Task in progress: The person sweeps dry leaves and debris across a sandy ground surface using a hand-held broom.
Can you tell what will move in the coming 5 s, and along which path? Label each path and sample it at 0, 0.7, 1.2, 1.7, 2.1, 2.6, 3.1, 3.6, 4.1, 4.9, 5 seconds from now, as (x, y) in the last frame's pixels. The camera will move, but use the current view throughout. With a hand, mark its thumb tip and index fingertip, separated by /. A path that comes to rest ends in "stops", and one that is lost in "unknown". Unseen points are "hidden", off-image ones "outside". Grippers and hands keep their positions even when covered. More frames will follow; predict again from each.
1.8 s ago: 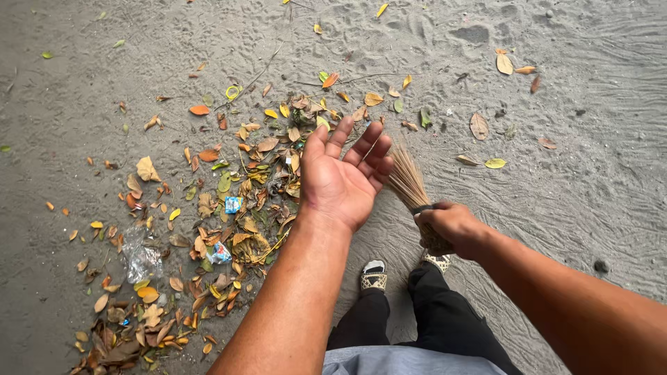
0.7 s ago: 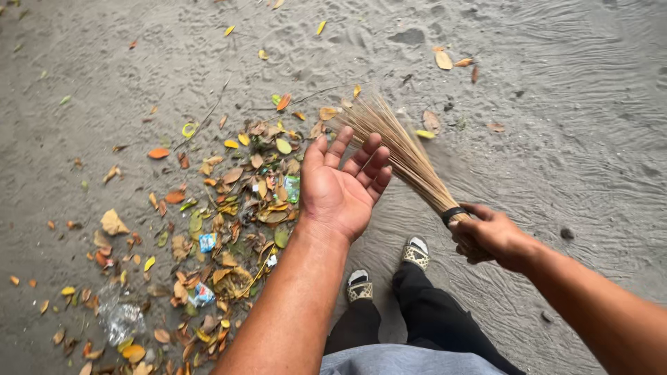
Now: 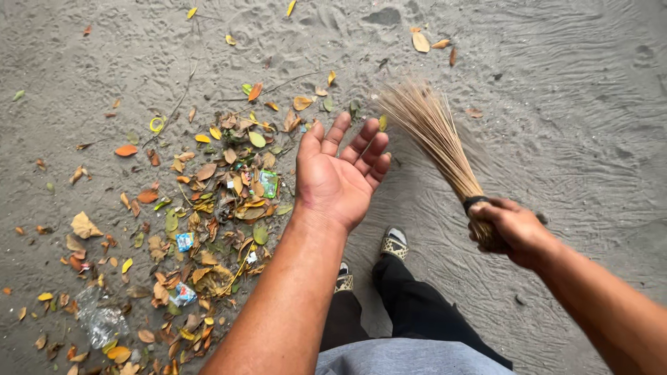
straw hand broom: (450, 167) (363, 203) (471, 183) (407, 164) (528, 154) (505, 131) (515, 109) (600, 71) (576, 72) (625, 41) (637, 40)
left hand: (319, 124)/(350, 116) (279, 131)/(314, 122) (218, 171)/(253, 157) (325, 95)/(359, 87) (375, 71)/(408, 66) (483, 9)/(514, 13) outside outside outside outside outside
right hand: (475, 209)/(477, 206) (386, 230)/(377, 234) (453, 194)/(454, 195) (437, 181)/(427, 186) (516, 167)/(513, 171) (535, 153)/(516, 158) (520, 129)/(512, 139) (598, 107)/(582, 113) (618, 105)/(594, 112) outside/(646, 85) (652, 70)/(633, 82)

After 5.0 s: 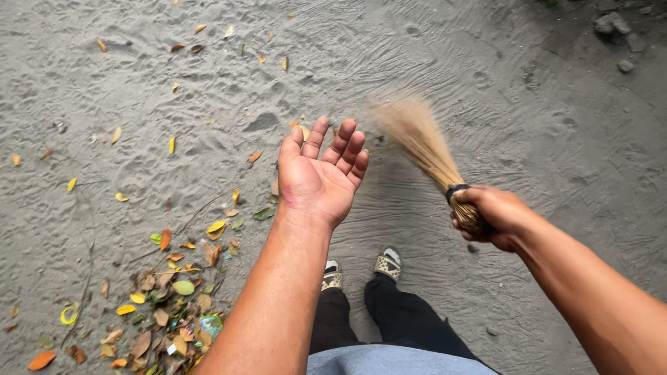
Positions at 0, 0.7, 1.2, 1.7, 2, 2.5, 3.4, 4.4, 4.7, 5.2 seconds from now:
straw hand broom: (438, 167) (332, 189) (249, 230) (338, 149) (311, 162) (327, 130) (313, 107) (323, 123) (310, 107) (311, 111)
left hand: (298, 130)/(327, 119) (163, 162)/(198, 144) (96, 186)/(131, 163) (129, 160)/(161, 139) (161, 140)/(191, 120) (180, 129)/(205, 108) (182, 115)/(204, 95) (189, 104)/(214, 89) (179, 114)/(204, 97) (182, 124)/(205, 107)
right hand: (459, 193)/(453, 200) (360, 216)/(358, 219) (281, 233)/(283, 239) (341, 161)/(345, 169) (343, 162)/(340, 171) (354, 130)/(356, 138) (356, 99)/(350, 110) (344, 126)/(348, 128) (350, 112)/(349, 114) (353, 119)/(352, 108)

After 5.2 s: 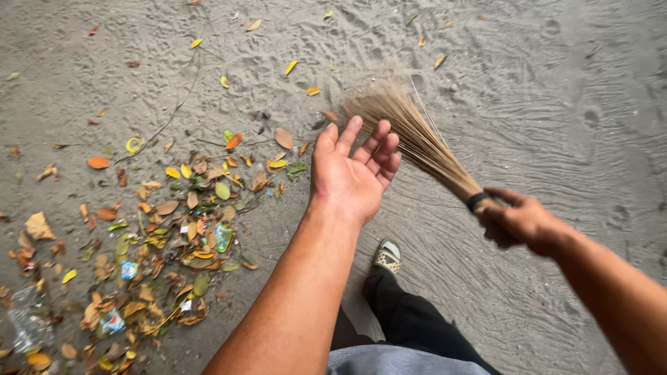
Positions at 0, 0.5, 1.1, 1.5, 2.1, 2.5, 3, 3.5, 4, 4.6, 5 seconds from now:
straw hand broom: (443, 167) (383, 171) (380, 203) (234, 220) (318, 219) (242, 189) (263, 172) (368, 162) (351, 121) (280, 77) (280, 81)
left hand: (332, 128)/(361, 119) (337, 165)/(353, 166) (396, 217)/(411, 233) (260, 229)/(262, 238) (305, 227)/(314, 235) (275, 218)/(267, 217) (272, 186)/(280, 194) (354, 173)/(362, 182) (359, 148)/(344, 146) (307, 107)/(302, 107) (277, 91)/(280, 101)
right hand: (479, 210)/(484, 192) (415, 209)/(411, 206) (453, 180)/(450, 191) (401, 255)/(402, 241) (388, 262)/(398, 240) (424, 280)/(428, 259) (449, 240)/(448, 223) (504, 109)/(498, 106) (511, 108)/(501, 107) (445, 63)/(446, 68) (434, 40)/(438, 47)

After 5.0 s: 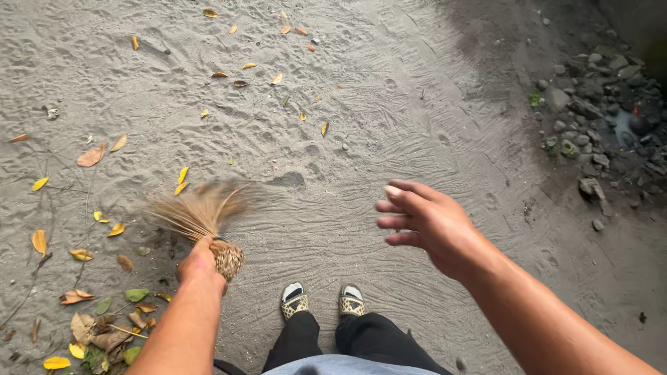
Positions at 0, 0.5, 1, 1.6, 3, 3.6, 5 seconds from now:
straw hand broom: (206, 224) (247, 227) (294, 190) (323, 156) (392, 108) (313, 113) (296, 88)
left hand: (207, 237)/(213, 243) (237, 246)/(248, 250) (305, 206)/(313, 212) (358, 177)/(345, 181) (414, 124)/(398, 125) (348, 117)/(335, 127) (332, 103)/(317, 111)
right hand: (395, 193)/(386, 185) (370, 195)/(366, 190) (428, 197)/(418, 196) (471, 131)/(456, 135) (552, 88)/(518, 111) (517, 62)/(490, 90) (440, 3)/(426, 36)

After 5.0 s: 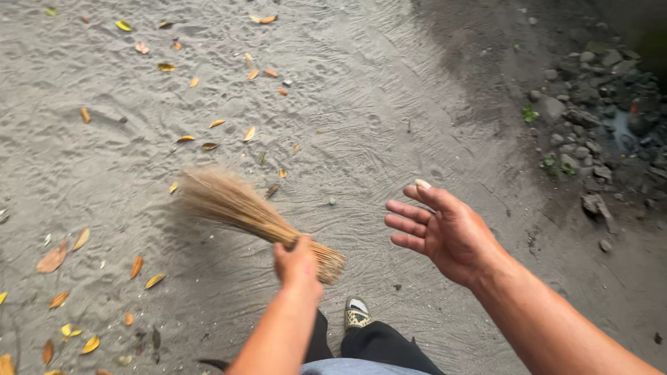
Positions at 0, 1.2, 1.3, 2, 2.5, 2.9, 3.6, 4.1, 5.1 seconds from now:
straw hand broom: (258, 221) (215, 187) (226, 178) (305, 119) (329, 114) (358, 116) (316, 126) (277, 118) (180, 95)
left hand: (303, 238)/(288, 239) (259, 192)/(247, 197) (274, 184)/(253, 192) (341, 134)/(325, 141) (357, 124)/(340, 138) (368, 126)/(355, 136) (320, 137)/(327, 141) (298, 130)/(287, 139) (204, 100)/(205, 111)
right hand: (422, 183)/(407, 188) (410, 115)/(392, 133) (403, 99)/(390, 123) (425, 29)/(410, 55) (439, 24)/(424, 46) (425, 33)/(411, 56) (408, 24)/(395, 47) (400, 16)/(388, 40) outside/(312, 2)

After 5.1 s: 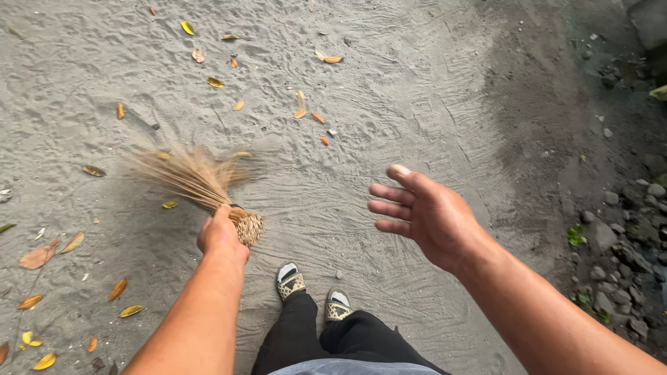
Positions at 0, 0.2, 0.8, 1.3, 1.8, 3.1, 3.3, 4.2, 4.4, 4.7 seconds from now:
straw hand broom: (206, 193) (200, 194) (145, 255) (157, 305) (209, 358) (196, 239) (133, 246) (110, 208) (205, 226) (158, 209)
left hand: (231, 206)/(230, 211) (234, 208)/(235, 206) (196, 264)/(176, 275) (191, 316)/(194, 315) outside (201, 256)/(203, 264) (174, 257)/(170, 265) (155, 228)/(159, 217) (206, 238)/(215, 234) (192, 220)/(197, 222)
right hand: (400, 172)/(388, 171) (384, 165)/(373, 172) (333, 165)/(327, 170) (299, 176)/(289, 180) (298, 218)/(288, 218) (372, 160)/(355, 162) (359, 157)/(348, 159) (324, 169)/(320, 174) (316, 172)/(315, 174) (342, 172)/(339, 170)

